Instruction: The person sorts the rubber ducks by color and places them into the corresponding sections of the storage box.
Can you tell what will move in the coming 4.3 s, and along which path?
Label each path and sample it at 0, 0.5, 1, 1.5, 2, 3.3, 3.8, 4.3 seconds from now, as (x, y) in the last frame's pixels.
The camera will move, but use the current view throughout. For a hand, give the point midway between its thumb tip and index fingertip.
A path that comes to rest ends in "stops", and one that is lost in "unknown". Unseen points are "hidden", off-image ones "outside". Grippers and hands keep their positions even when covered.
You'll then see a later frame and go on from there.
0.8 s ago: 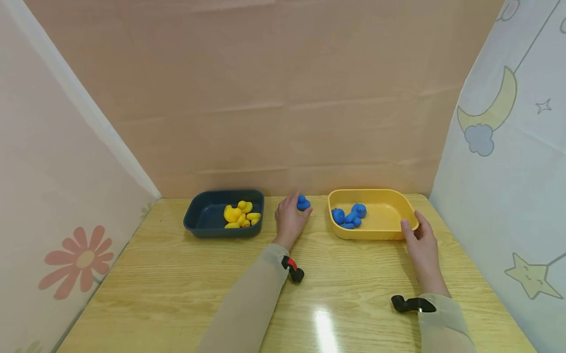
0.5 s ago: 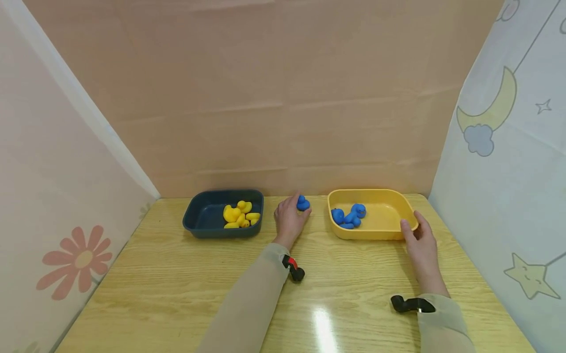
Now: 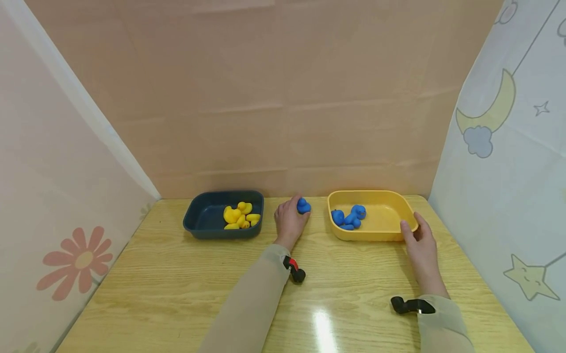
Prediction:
blue rubber duck: (303, 207) (303, 209) (304, 209) (319, 211) (336, 214) (343, 207) (350, 205) (350, 205)
left hand: (310, 204) (309, 208) (311, 209) (326, 212) (344, 216) (351, 207) (347, 205) (326, 208)

